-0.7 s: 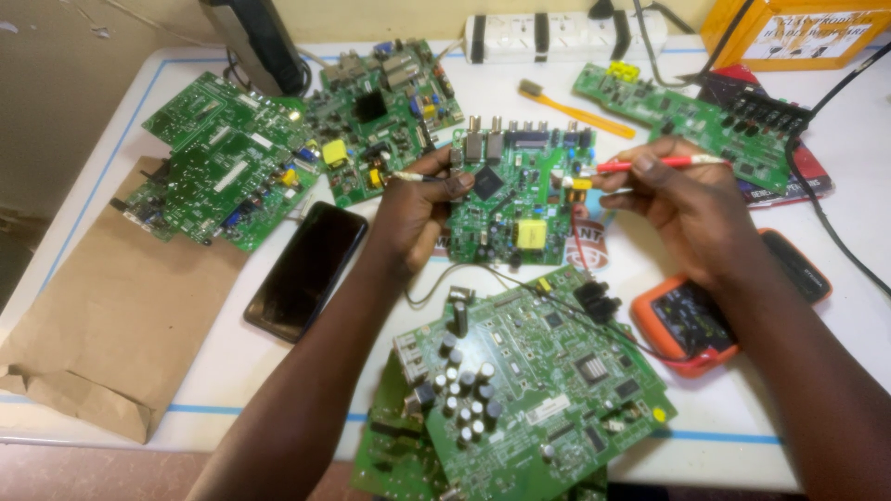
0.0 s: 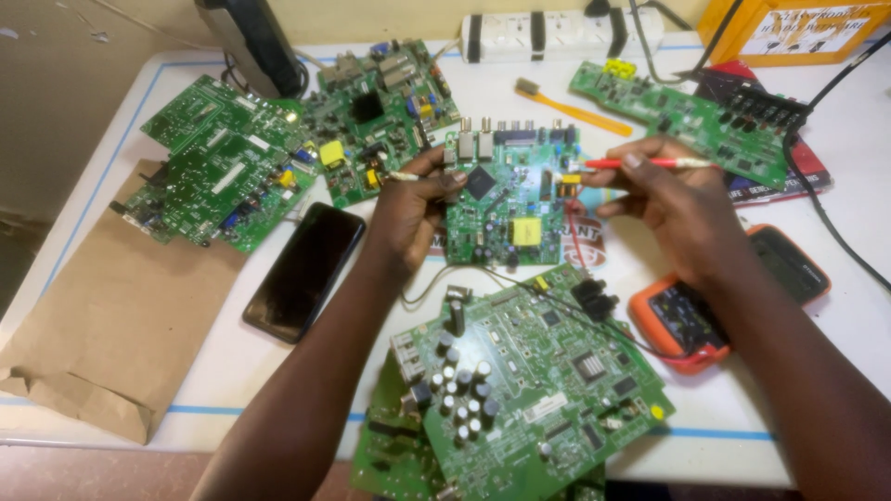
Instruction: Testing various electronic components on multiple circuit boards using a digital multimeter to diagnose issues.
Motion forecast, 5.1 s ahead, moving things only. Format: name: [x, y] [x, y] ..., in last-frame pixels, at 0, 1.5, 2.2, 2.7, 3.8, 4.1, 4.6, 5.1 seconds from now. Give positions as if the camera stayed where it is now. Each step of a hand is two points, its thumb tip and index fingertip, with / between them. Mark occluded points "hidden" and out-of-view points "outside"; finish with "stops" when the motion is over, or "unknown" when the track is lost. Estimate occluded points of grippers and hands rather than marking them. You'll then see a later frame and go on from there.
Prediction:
small green circuit board with yellow transformer: [511, 196] [513, 201] [517, 191] [514, 214] [518, 223] stops
red multimeter probe: [640, 163] [630, 188] [626, 169] [666, 170] [649, 207] [657, 201] [617, 186] [588, 203]
black multimeter probe: [425, 178] [430, 179] [435, 184] [437, 182] [432, 179] [437, 177] [462, 187] [482, 193]
left hand: [462, 181]/[449, 147] [473, 184]/[466, 149] [470, 183]/[457, 150] [472, 196]/[465, 196] [442, 182]/[414, 209] [451, 175]/[423, 209] [490, 204]/[495, 190] [510, 205]/[510, 200]
right hand: [628, 160]/[611, 172] [600, 197]/[584, 174] [602, 182]/[586, 156] [646, 175]/[660, 214] [640, 228]/[692, 228] [644, 212]/[678, 231] [602, 182]/[586, 211] [584, 208]/[578, 207]

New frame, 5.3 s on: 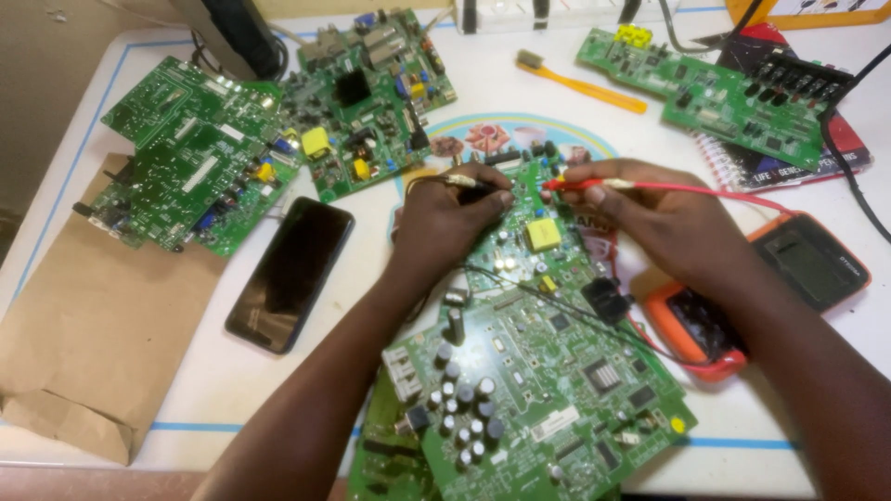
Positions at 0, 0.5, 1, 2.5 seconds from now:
black multimeter probe: [482, 185] [494, 198] stops
right hand: [594, 191]/[570, 179] [590, 194]/[565, 193] stops

